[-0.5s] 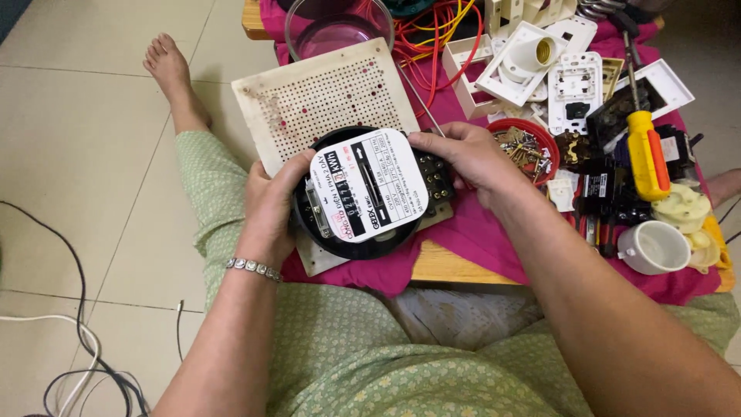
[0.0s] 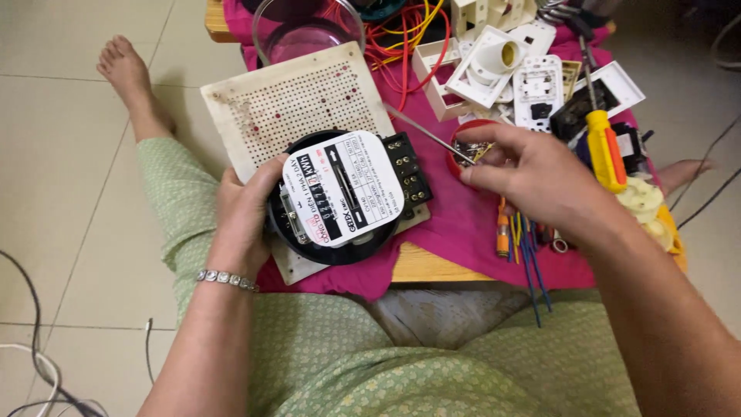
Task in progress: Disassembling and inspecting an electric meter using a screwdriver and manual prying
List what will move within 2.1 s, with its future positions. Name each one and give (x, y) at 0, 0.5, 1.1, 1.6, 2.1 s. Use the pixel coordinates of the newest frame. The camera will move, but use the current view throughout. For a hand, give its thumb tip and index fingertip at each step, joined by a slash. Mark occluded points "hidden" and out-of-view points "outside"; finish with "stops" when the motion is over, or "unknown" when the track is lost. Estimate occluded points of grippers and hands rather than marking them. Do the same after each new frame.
electric meter mounted on perforated board: (324, 169) (329, 166) (348, 166) (379, 175) (402, 153)
red-handled screwdriver: (461, 154) (448, 148) (467, 201) (472, 243) (489, 239)
left hand: (289, 151)/(266, 167) (290, 150)/(268, 164) (312, 137)/(297, 138) (337, 118)/(336, 120) (291, 37)/(298, 59)
right hand: (474, 181)/(468, 136) (426, 150)/(431, 157) (427, 162)/(433, 157) (440, 212)/(434, 195) (468, 192)/(460, 188)

